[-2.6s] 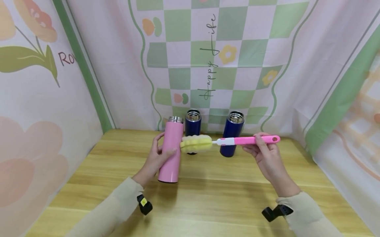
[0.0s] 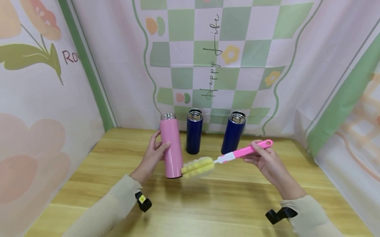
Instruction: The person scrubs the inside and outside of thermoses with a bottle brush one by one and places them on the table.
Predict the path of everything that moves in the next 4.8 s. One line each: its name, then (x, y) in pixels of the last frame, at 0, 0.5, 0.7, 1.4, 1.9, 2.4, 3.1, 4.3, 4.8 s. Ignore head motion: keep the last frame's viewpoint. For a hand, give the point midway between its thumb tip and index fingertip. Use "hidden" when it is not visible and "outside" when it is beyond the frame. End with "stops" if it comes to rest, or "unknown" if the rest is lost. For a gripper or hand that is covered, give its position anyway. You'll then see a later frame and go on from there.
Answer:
pink thermos: (172, 147) (172, 150) (173, 151) (176, 153) (177, 151) (173, 149) (170, 145) (174, 154) (177, 155)
bottle brush with pink handle and yellow sponge: (227, 157) (227, 149) (228, 146) (235, 134) (235, 134) (229, 144) (223, 163) (231, 140) (236, 135)
left hand: (173, 134) (175, 136) (179, 140) (182, 142) (180, 140) (178, 138) (174, 135) (179, 140) (182, 141)
right hand: (258, 146) (260, 141) (262, 139) (271, 133) (271, 135) (264, 141) (254, 151) (266, 139) (271, 137)

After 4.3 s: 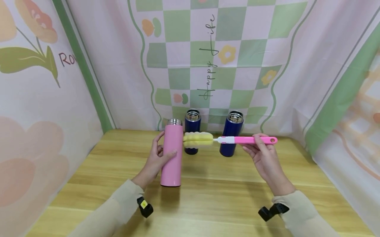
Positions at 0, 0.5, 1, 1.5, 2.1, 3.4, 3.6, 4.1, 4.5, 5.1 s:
pink thermos: (172, 154) (175, 155) (175, 152) (172, 153) (169, 150) (168, 146) stops
bottle brush with pink handle and yellow sponge: (229, 140) (234, 134) (231, 136) (227, 139) (222, 156) (216, 169) (214, 168) (209, 168) (213, 167) (218, 165)
left hand: (177, 141) (180, 141) (176, 139) (177, 140) (175, 138) (170, 135) stops
right hand: (263, 138) (269, 136) (266, 136) (262, 138) (253, 147) (246, 155) (245, 156) (240, 157) (243, 156) (248, 155)

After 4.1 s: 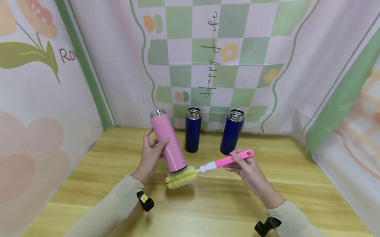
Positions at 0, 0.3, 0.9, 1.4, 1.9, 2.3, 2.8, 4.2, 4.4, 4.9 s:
pink thermos: (169, 142) (168, 142) (168, 142) (167, 141) (168, 141) (168, 143) (166, 143) (154, 132) stops
bottle brush with pink handle and yellow sponge: (210, 166) (214, 165) (219, 163) (213, 165) (206, 166) (209, 165) (213, 166) (220, 166) stops
left hand: (169, 132) (169, 132) (169, 132) (167, 132) (168, 132) (168, 133) (167, 134) (160, 129) stops
right hand: (240, 155) (244, 155) (249, 153) (244, 154) (235, 155) (238, 155) (243, 155) (250, 155) stops

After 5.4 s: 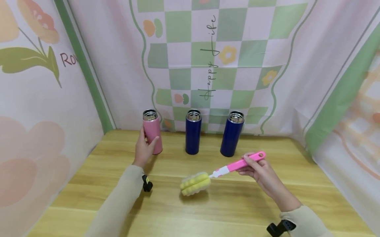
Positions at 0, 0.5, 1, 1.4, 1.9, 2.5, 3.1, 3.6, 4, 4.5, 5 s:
dark blue thermos: (193, 132) (193, 132) (193, 132) (193, 132) (193, 133) (189, 134) (187, 137) (182, 146) (179, 150) (180, 154) (180, 157)
bottle brush with pink handle and yellow sponge: (223, 170) (228, 167) (233, 165) (234, 167) (236, 168) (236, 162) (240, 157) (246, 152) (253, 145) (252, 144) (251, 149)
left hand: (159, 129) (155, 130) (178, 133) (196, 132) (199, 130) (196, 132) (194, 133) (191, 142) (190, 147) (190, 153) (191, 156)
right hand: (251, 159) (257, 156) (261, 155) (261, 156) (264, 155) (268, 152) (276, 148) (284, 146) (293, 143) (291, 142) (289, 143)

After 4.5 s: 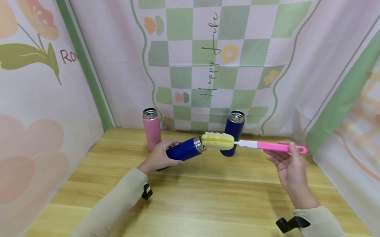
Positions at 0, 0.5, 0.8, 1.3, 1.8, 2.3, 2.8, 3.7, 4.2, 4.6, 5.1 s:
dark blue thermos: (180, 153) (180, 156) (181, 158) (182, 159) (185, 160) (185, 160) (191, 161) (183, 158) (181, 158) stops
bottle brush with pink handle and yellow sponge: (252, 144) (252, 149) (251, 150) (246, 151) (239, 152) (227, 153) (218, 156) (221, 151) (231, 150) (235, 149) (234, 150)
left hand: (190, 152) (191, 156) (191, 158) (193, 159) (196, 160) (196, 160) (201, 160) (194, 158) (192, 158) stops
right hand: (292, 143) (290, 143) (289, 144) (283, 144) (275, 145) (263, 147) (239, 151) (256, 144) (266, 142) (273, 141) (271, 142)

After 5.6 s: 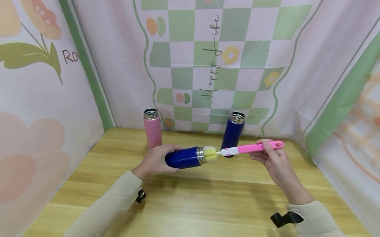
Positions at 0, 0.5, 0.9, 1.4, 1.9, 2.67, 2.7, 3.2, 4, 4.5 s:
dark blue thermos: (179, 159) (181, 160) (182, 159) (184, 159) (192, 161) (187, 159) (187, 159) (185, 159) (184, 161) (181, 161)
bottle brush with pink handle and yellow sponge: (233, 151) (231, 152) (226, 152) (218, 154) (219, 156) (222, 152) (222, 152) (227, 151) (241, 150) (247, 149)
left hand: (190, 159) (192, 160) (192, 159) (194, 160) (202, 161) (197, 159) (197, 159) (195, 159) (194, 161) (192, 161)
right hand: (268, 143) (265, 145) (260, 145) (249, 150) (237, 154) (253, 145) (253, 145) (260, 142) (276, 140) (283, 139)

